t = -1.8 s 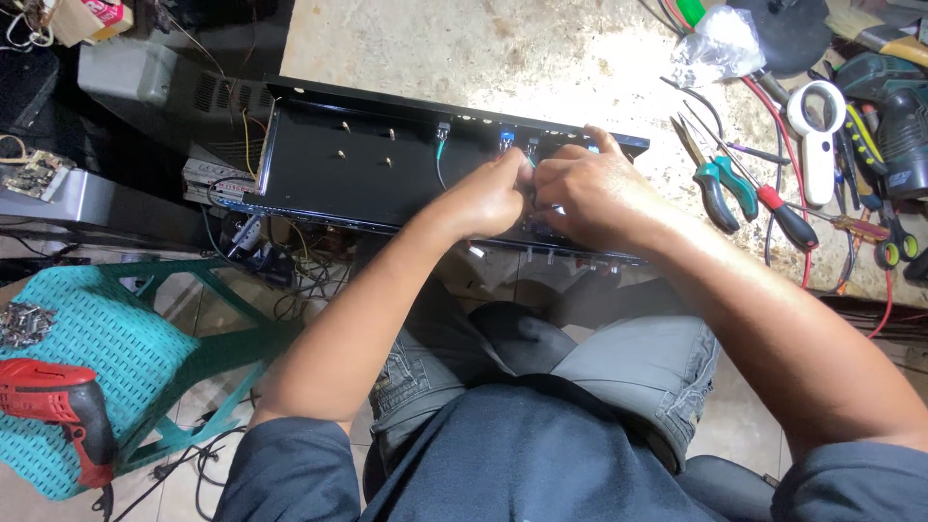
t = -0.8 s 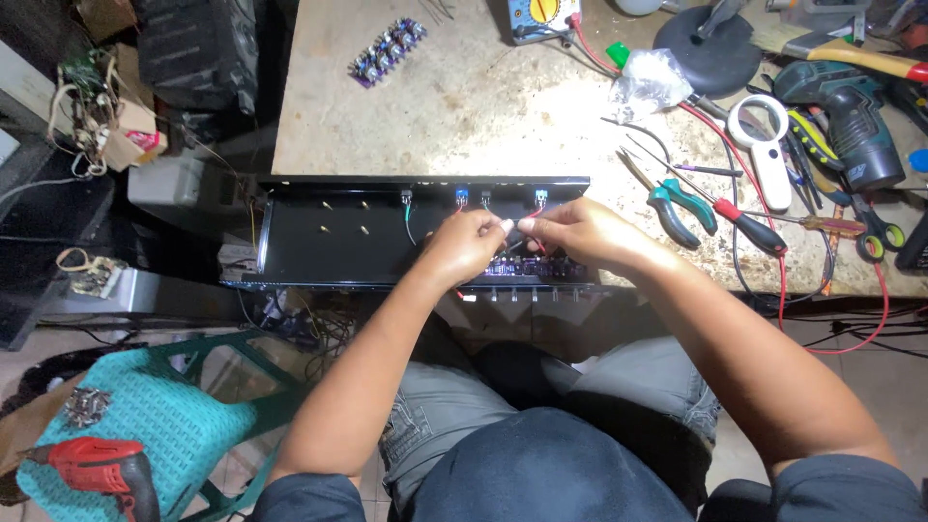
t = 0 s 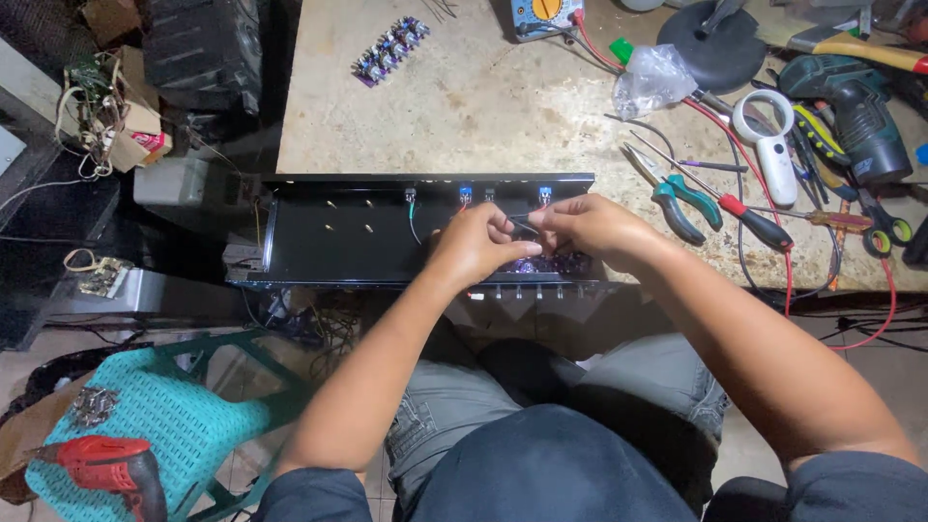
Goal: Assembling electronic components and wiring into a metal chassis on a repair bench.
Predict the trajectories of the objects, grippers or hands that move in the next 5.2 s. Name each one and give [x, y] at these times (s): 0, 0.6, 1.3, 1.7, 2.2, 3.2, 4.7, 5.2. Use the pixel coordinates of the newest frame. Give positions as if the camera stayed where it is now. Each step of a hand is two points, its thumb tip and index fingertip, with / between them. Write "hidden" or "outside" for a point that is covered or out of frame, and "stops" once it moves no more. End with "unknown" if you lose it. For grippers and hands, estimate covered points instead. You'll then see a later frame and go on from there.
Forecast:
short black cable with red ends: [522, 222] [519, 217] [521, 215] [522, 217] [519, 219] [525, 220] [502, 224] [502, 224]
left hand: [533, 254]/[509, 233] [513, 229]/[505, 207] [509, 218]/[512, 206] [509, 219]/[512, 218] [508, 218]/[506, 217] [521, 248]/[518, 246] [483, 303]/[469, 303] [414, 246]/[402, 247]
right hand: [534, 220]/[537, 238] [538, 224]/[534, 225] [536, 226]/[533, 224] [534, 227]/[533, 221] [525, 220]/[526, 213] [529, 223]/[524, 208] [633, 265]/[640, 252] [631, 261]/[627, 258]

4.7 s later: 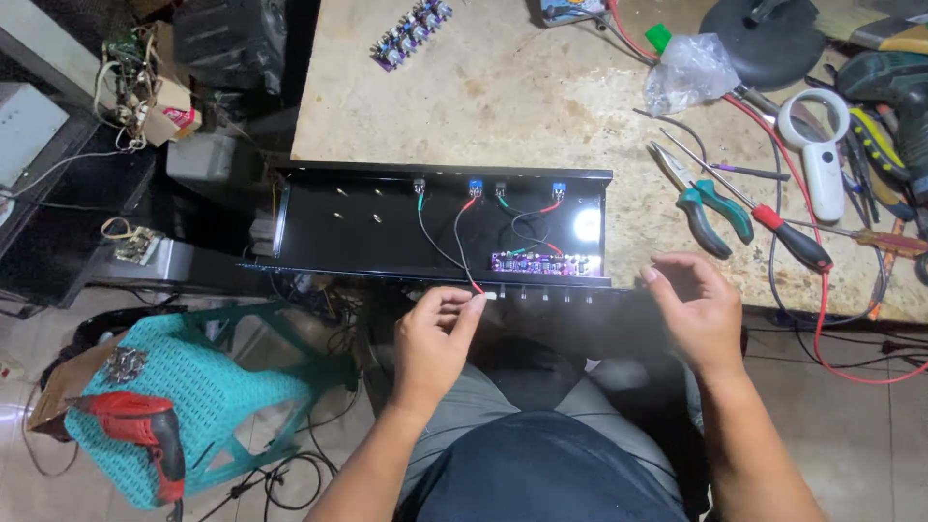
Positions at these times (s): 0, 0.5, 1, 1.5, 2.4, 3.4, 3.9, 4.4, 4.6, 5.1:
left hand: [484, 301]/[471, 298] [419, 236]/[408, 237] [452, 193]/[419, 207] [375, 243]/[363, 242] [388, 264]/[406, 262] [256, 263]/[275, 269] [255, 261]/[257, 260] [342, 301]/[348, 296] [370, 314]/[366, 308] [296, 291]/[252, 250]
right hand: [650, 271]/[659, 258] [648, 267]/[645, 262] [651, 270]/[644, 269] [639, 279]/[638, 270] [655, 257]/[649, 262] [656, 249]/[654, 255] [656, 251]/[652, 256] [653, 256]/[649, 261] [644, 267]/[642, 265] [614, 298]/[619, 281]

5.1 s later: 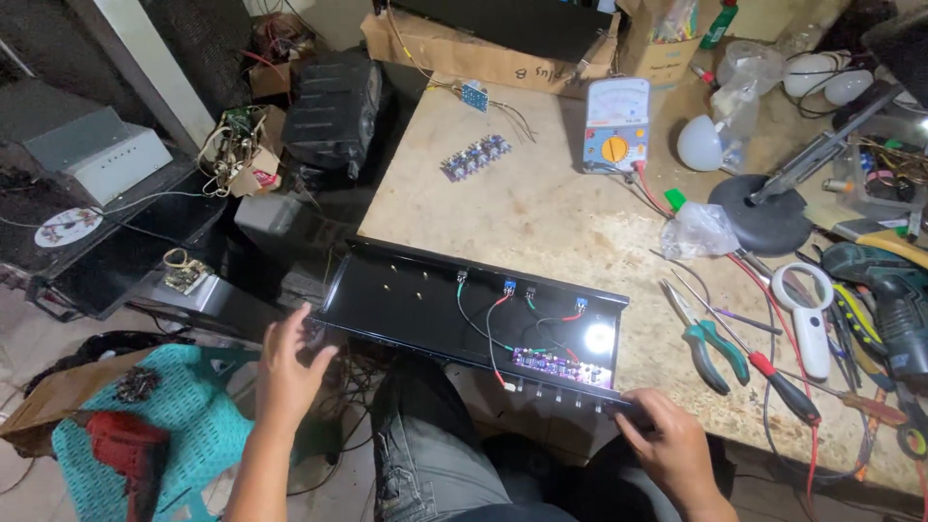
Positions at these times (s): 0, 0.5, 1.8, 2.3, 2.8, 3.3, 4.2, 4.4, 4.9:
black metal chassis with wiring: [471, 322] [481, 308] [514, 276] stops
black cable with red ends and white connector: [489, 336] [489, 336] [489, 336] [489, 336] [489, 336] [489, 336] [489, 336] [489, 336] [519, 224]
left hand: [330, 351]/[306, 307] [330, 328]/[321, 311] [397, 320]/[384, 298] [460, 320]/[460, 299] [479, 315]/[476, 302] [408, 264]/[412, 253] [452, 245]/[451, 244] [500, 260]/[516, 252] [516, 219]/[514, 217]
right hand: [619, 417]/[624, 401] [656, 395]/[657, 369] [681, 331]/[699, 319] [683, 334]/[688, 329] stops

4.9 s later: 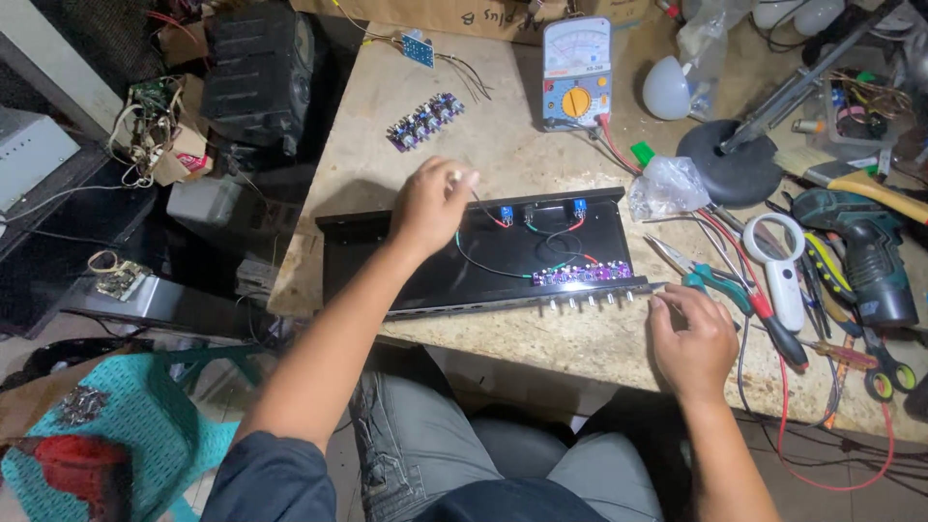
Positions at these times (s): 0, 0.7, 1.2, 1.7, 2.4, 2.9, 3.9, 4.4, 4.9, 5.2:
black cable with red ends and white connector: [474, 196] [459, 233] [463, 228] [464, 228] [467, 235] [471, 230] [473, 235] [466, 237] [474, 240] [490, 240]
left hand: [472, 189]/[470, 186] [444, 246]/[429, 240] [454, 253]/[453, 235] [466, 272]/[444, 261] [470, 268]/[454, 229] [462, 239]/[457, 223] [450, 243]/[452, 219] [457, 261]/[450, 237] [474, 270]/[464, 244] [514, 259]/[488, 229]

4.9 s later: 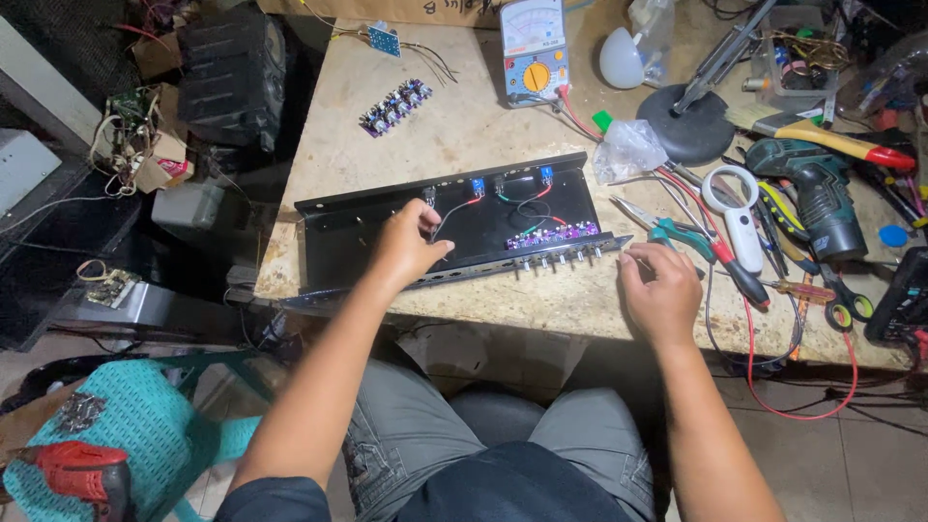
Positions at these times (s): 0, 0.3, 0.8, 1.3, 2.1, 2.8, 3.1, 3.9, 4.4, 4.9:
left hand: [446, 246]/[436, 223] [483, 232]/[455, 206] [488, 230]/[475, 216] [505, 221]/[520, 208] [491, 202]/[491, 203] [486, 218]/[488, 215] [509, 202]/[497, 203] [483, 219]/[492, 216] [490, 224]/[499, 223] [461, 213]/[467, 209]
right hand: [624, 257]/[626, 256] [624, 258]/[625, 256] [619, 246]/[622, 240] [550, 231]/[550, 215] [529, 215]/[524, 214] [518, 214]/[516, 220] [520, 216]/[515, 223] [514, 221]/[516, 216] [526, 222]/[524, 217] [535, 235]/[527, 231]

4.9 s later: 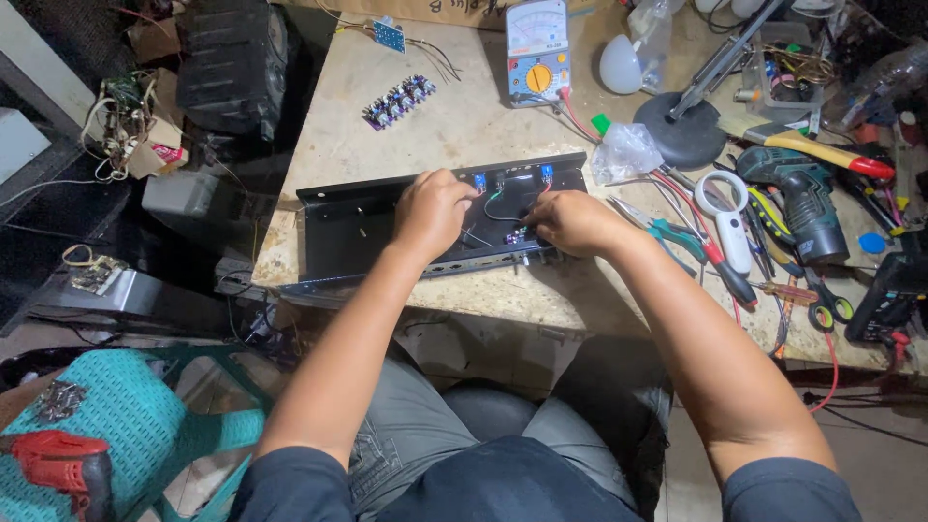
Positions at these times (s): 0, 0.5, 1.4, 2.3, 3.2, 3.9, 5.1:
left hand: [465, 205]/[471, 201] [468, 221]/[479, 213] [516, 234]/[520, 226] [516, 231]/[525, 226] [526, 224]/[531, 220] [517, 223]/[529, 212] [447, 232]/[435, 201]
right hand: [537, 229]/[529, 225] [564, 202]/[557, 192] [537, 219]/[541, 219] [558, 220]/[552, 213] [557, 217]/[551, 212] [627, 246]/[632, 234] [633, 256]/[644, 241]

